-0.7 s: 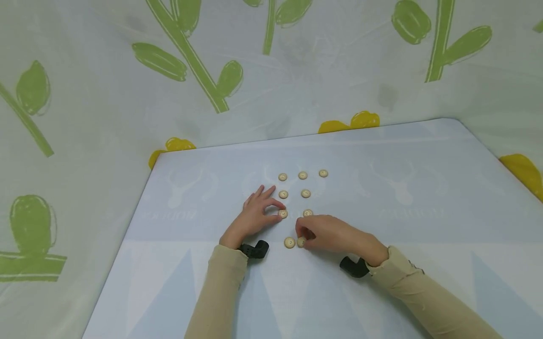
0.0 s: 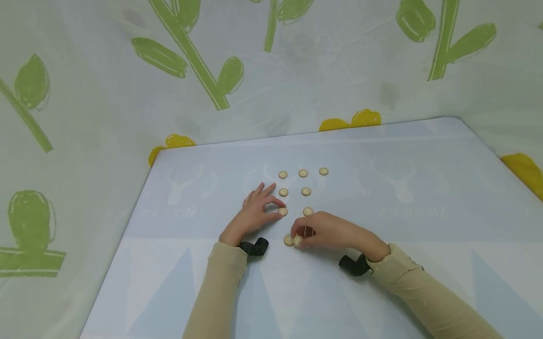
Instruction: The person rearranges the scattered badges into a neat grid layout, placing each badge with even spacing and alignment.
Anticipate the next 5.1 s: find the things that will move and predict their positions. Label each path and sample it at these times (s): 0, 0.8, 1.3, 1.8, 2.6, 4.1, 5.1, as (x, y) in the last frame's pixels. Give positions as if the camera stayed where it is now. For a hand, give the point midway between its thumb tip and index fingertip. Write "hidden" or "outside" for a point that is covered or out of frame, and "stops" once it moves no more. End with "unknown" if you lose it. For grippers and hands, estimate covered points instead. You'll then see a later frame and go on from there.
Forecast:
round cream badge: (298, 241) (307, 221) (316, 211) (325, 204) (331, 193) stops
right hand: (296, 244) (305, 224) (313, 214) (323, 206) (329, 193) stops

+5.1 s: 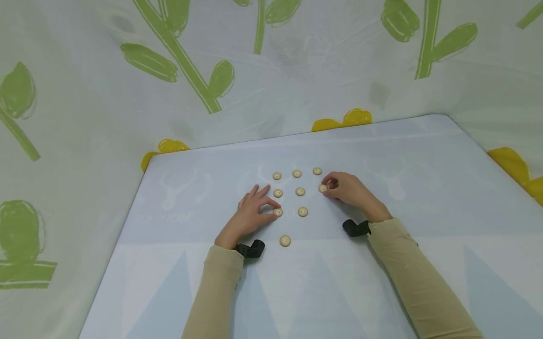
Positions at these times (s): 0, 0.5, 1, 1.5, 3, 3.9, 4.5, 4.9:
right hand: (322, 189) (322, 189) (323, 190) (324, 191) (325, 191) (317, 182) (295, 224) (288, 242)

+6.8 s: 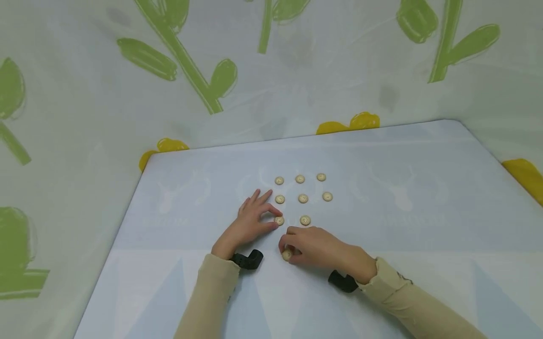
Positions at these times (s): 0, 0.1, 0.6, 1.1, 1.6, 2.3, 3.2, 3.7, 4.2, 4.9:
round cream badge: (287, 254) (287, 254) (287, 258) (289, 255) (301, 246) (322, 220) (340, 223) (338, 221) stops
right hand: (285, 258) (286, 259) (285, 263) (286, 259) (298, 250) (318, 222) (338, 224) stops

